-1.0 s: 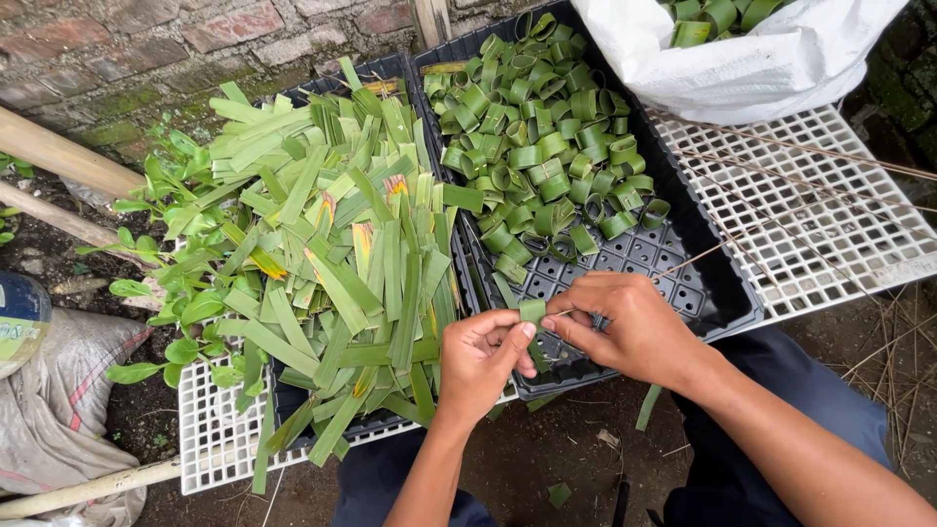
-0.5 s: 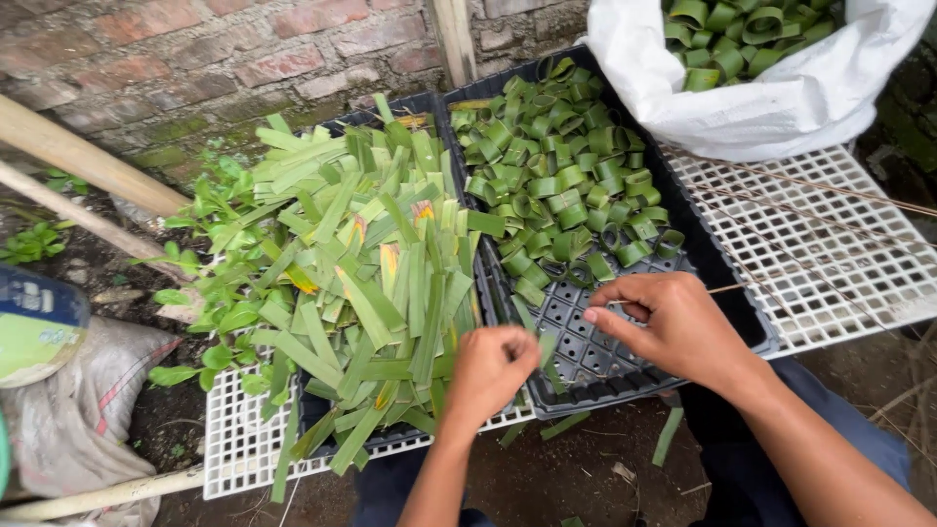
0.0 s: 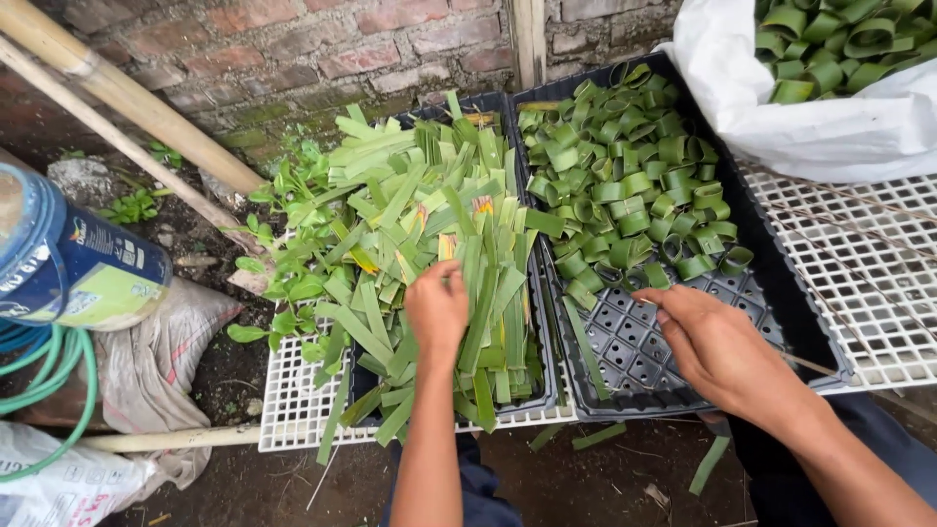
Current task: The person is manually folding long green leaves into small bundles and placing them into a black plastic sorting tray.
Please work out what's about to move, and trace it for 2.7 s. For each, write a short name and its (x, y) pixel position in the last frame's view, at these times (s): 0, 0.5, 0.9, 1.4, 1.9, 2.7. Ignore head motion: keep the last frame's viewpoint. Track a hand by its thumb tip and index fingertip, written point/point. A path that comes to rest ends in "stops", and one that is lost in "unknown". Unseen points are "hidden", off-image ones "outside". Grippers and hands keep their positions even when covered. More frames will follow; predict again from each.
small bunch of flat green leaf strips: hidden (456, 268) (453, 257) (399, 257) (412, 262) (445, 236)
left hand: (459, 279)/(463, 265) (472, 281)/(450, 269) (467, 280)/(456, 272) (420, 270)/(379, 270) (440, 273)/(407, 274) (461, 236)/(440, 227)
right hand: (659, 317)/(636, 292) (652, 330)/(627, 306) (645, 338)/(622, 316) (647, 339)/(622, 318) (641, 340)/(614, 321) (628, 346)/(599, 328)

